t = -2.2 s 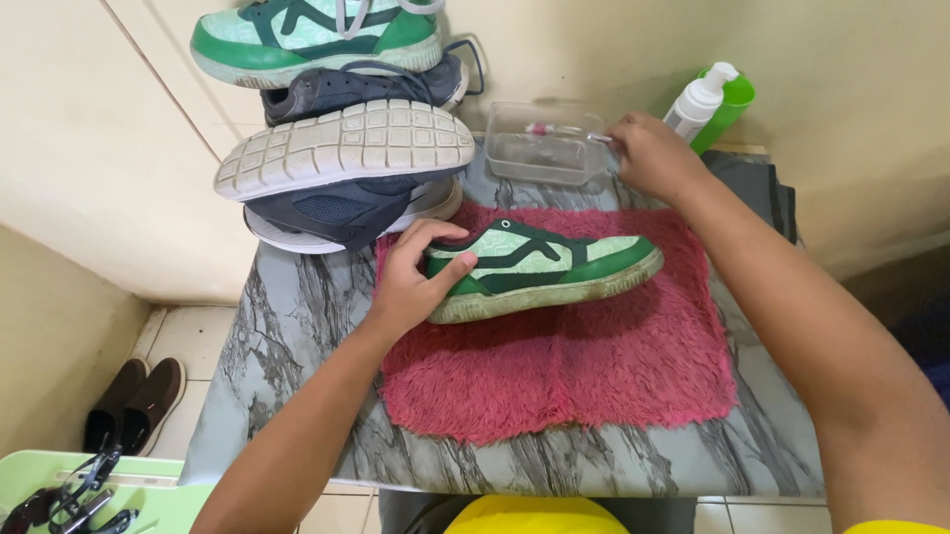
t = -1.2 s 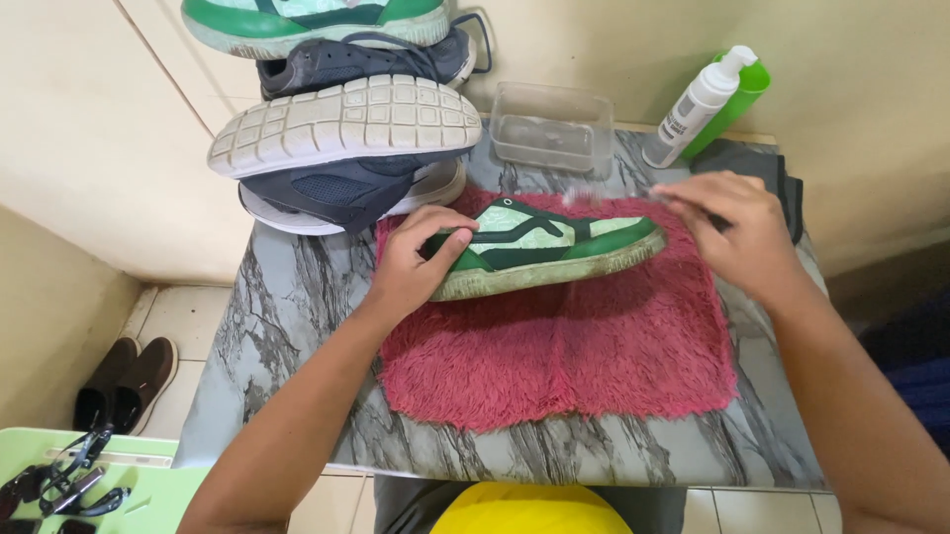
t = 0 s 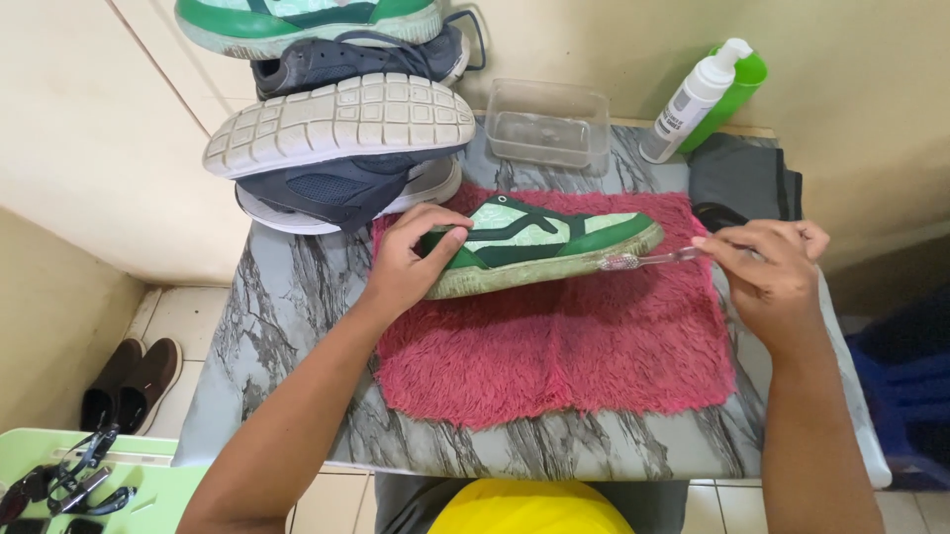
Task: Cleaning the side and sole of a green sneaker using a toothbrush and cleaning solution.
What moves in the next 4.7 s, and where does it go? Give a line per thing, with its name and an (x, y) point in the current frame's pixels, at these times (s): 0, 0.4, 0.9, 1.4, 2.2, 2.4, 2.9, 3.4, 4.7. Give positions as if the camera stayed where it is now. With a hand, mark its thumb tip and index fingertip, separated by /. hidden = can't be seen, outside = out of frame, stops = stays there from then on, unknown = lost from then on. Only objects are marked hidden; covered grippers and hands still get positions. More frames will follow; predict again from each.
clear toothbrush with pink bristles: (671, 257) (666, 254) (673, 248) (667, 254) (670, 252) (651, 256) (665, 258) (660, 259) (703, 245)
right hand: (721, 244)/(697, 242) (691, 261)/(693, 238) (694, 252)/(695, 233) (692, 257)/(691, 236) (689, 252)/(688, 235) (689, 252)/(674, 238) (682, 255)/(684, 237) (692, 243)/(675, 244) (729, 240)/(721, 230)

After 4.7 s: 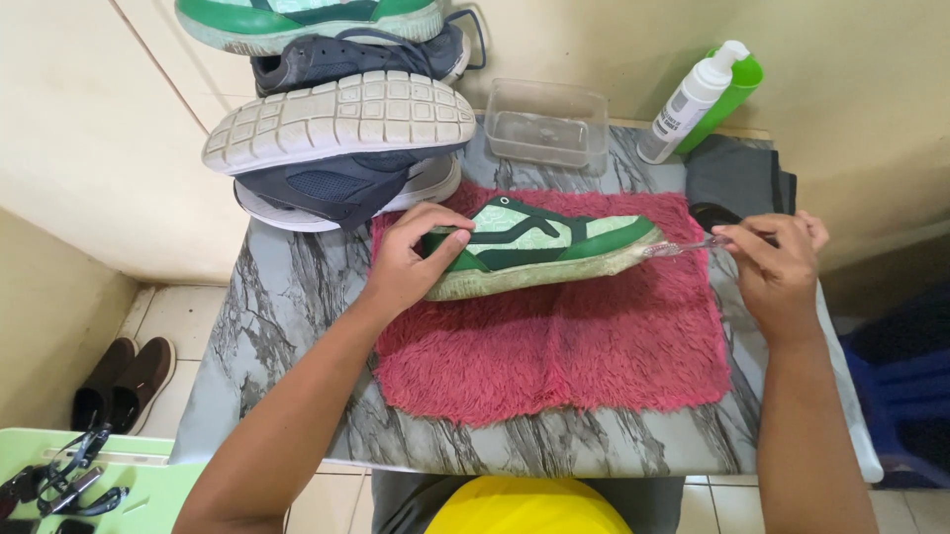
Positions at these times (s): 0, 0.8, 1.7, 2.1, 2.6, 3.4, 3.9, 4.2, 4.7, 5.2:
clear toothbrush with pink bristles: (701, 245) (666, 261) (642, 264) (675, 256) (662, 257) (692, 256) (616, 285) (691, 268) (690, 263) (676, 263)
right hand: (726, 240)/(718, 230) (685, 253)/(679, 242) (667, 260)/(654, 251) (704, 245)/(697, 240) (694, 245)/(685, 239) (720, 244)/(710, 241) (656, 271)/(633, 272) (716, 255)/(708, 252) (720, 250)/(706, 244) (688, 264)/(684, 244)

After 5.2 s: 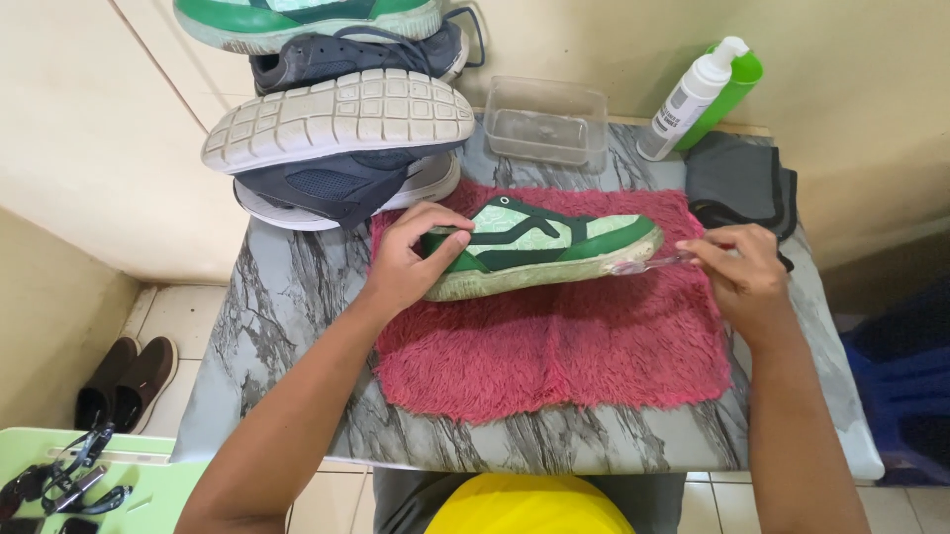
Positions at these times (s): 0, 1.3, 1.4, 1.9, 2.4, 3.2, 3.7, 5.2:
clear toothbrush with pink bristles: (675, 261) (696, 229) (696, 233) (696, 246) (686, 258) (690, 261) (688, 258) (611, 273)
right hand: (688, 262)/(684, 242) (702, 234)/(696, 222) (700, 241)/(695, 229) (702, 250)/(697, 237) (697, 262)/(693, 245) (699, 266)/(704, 248) (706, 258)/(708, 246) (669, 273)/(636, 263)

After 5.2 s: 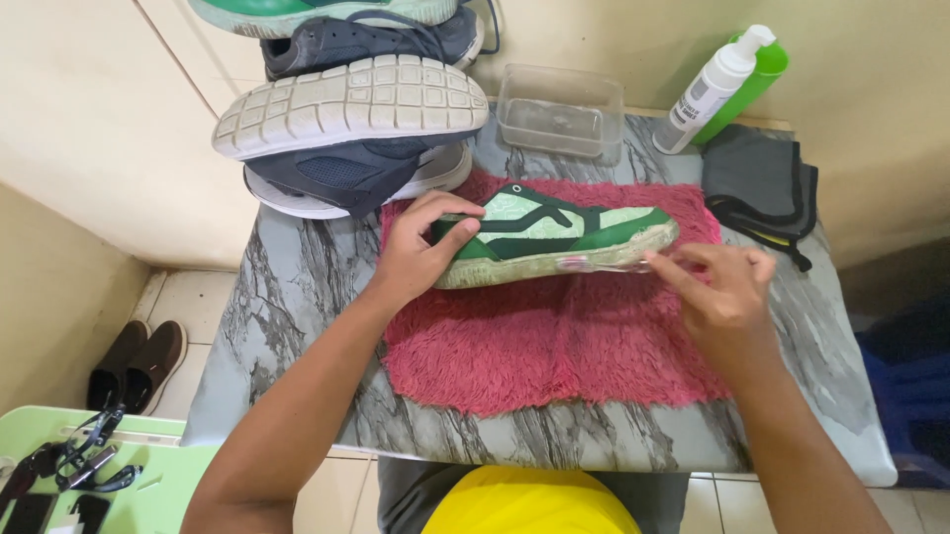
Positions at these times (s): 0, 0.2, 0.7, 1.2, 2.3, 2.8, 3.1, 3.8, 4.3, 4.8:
clear toothbrush with pink bristles: (626, 267) (622, 273) (619, 278) (606, 277) (571, 289) (522, 266) (532, 288) (521, 284) (510, 266) (514, 275)
right hand: (687, 268)/(653, 258) (681, 271)/(647, 261) (673, 284)/(641, 268) (646, 305)/(626, 281) (611, 310)/(593, 293) (568, 266)/(546, 257) (574, 275)/(556, 273) (567, 274)/(546, 273) (553, 256)/(538, 257) (557, 264)/(540, 262)

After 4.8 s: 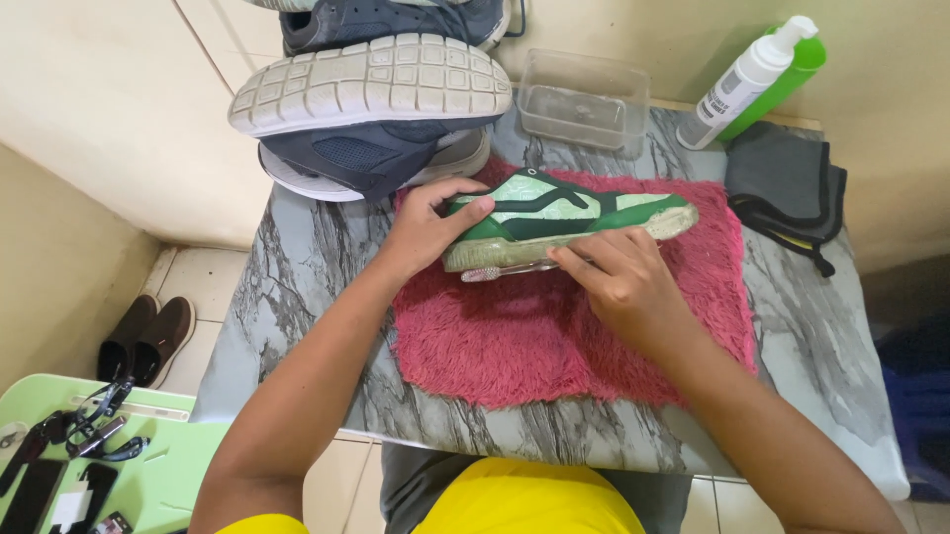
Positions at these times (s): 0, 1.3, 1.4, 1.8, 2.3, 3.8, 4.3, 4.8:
left hand: (492, 206)/(490, 191) (490, 205)/(492, 193) (490, 205)/(492, 193) (479, 197)/(491, 191) (479, 196)/(491, 193) (483, 199)/(494, 198) (487, 216)/(498, 212) (486, 219)/(497, 210)

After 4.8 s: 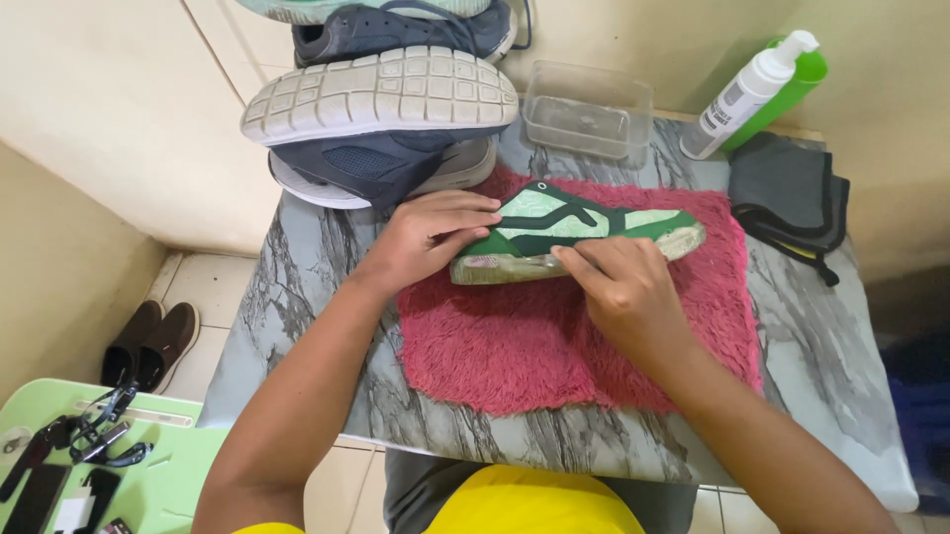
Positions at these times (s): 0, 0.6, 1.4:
left hand: (489, 228)/(501, 219) (487, 229)/(505, 222) (475, 244)/(493, 229)
right hand: (587, 259)/(565, 256) (569, 262)/(549, 260) (606, 276)/(579, 261)

